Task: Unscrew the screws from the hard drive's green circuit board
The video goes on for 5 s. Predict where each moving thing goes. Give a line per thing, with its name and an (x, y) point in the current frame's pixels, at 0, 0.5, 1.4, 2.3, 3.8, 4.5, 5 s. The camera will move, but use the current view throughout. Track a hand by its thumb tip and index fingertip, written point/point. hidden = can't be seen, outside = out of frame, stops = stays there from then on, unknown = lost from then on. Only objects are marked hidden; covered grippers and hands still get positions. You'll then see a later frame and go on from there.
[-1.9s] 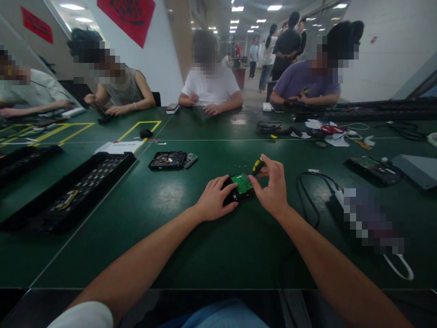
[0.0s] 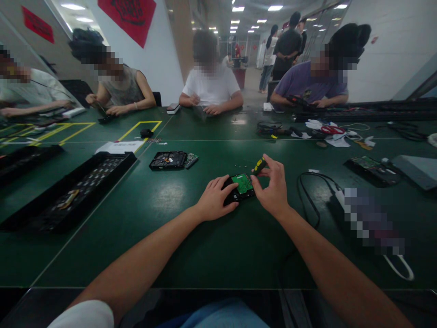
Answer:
black and yellow screwdriver: (258, 167) (257, 168) (259, 169) (261, 169) (267, 173) (271, 189) (263, 178)
right hand: (255, 176)/(263, 154) (254, 176)/(260, 155) (254, 177)/(262, 156) (257, 178)/(266, 157) (263, 173)/(264, 160) (261, 173)/(257, 172) (251, 167)/(249, 165)

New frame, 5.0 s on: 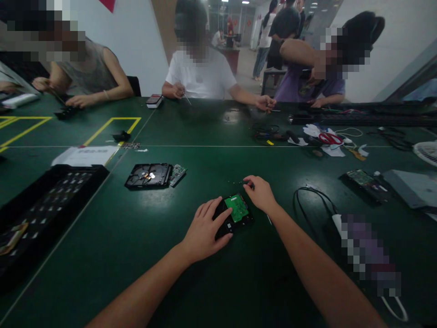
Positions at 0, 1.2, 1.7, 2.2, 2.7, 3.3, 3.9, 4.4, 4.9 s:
black and yellow screwdriver: (258, 199) (256, 197) (256, 197) (258, 201) (260, 219) stops
right hand: (246, 185)/(243, 181) (244, 183)/(242, 183) (242, 183)/(242, 182) (245, 186)/(244, 187) (243, 206)/(242, 206) (243, 210)/(242, 210) stops

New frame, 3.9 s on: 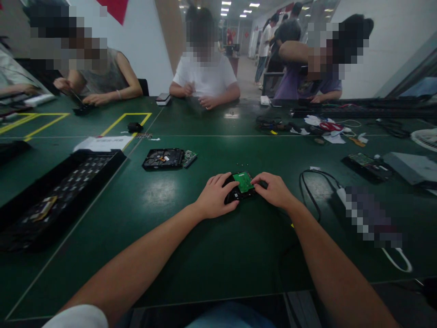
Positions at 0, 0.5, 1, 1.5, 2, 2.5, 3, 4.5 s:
black and yellow screwdriver: (270, 193) (269, 191) (268, 191) (268, 190) (270, 191) (272, 191) (272, 188) (270, 172)
right hand: (256, 185)/(252, 184) (256, 184)/(252, 183) (254, 184)/(253, 184) (253, 183)/(252, 184) (257, 184)/(253, 182) (257, 179)/(256, 178) (256, 176)/(256, 178) (264, 167)/(269, 161)

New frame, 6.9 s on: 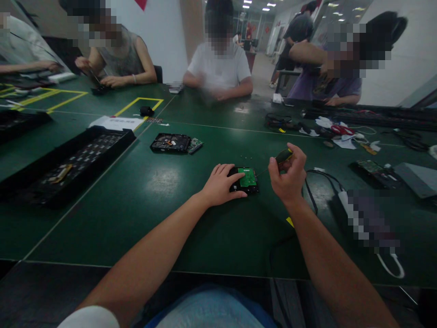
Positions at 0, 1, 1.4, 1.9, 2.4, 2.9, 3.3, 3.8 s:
right hand: (271, 160)/(287, 144) (273, 161)/(288, 141) (267, 163)/(279, 144) stops

